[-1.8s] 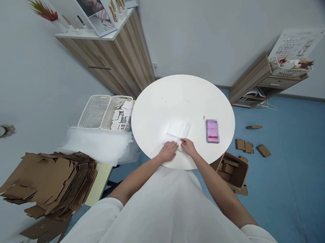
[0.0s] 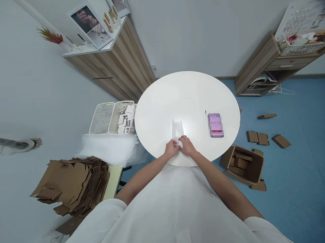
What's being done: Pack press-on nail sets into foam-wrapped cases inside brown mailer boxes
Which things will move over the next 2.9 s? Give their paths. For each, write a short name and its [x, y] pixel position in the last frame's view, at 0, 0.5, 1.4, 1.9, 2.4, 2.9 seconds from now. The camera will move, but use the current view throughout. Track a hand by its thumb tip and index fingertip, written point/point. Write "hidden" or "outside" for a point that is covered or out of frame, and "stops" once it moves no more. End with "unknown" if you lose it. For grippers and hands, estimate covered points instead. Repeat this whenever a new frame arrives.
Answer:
left hand: [178, 147]/[177, 145] [178, 148]/[179, 145] [175, 146]/[177, 139] [177, 148]/[177, 139] [174, 151]/[176, 143] [173, 141]/[172, 139]
right hand: [179, 148]/[178, 140] [180, 149]/[178, 140] [182, 148]/[178, 140] [182, 154]/[176, 141] [181, 152]/[179, 148] unknown

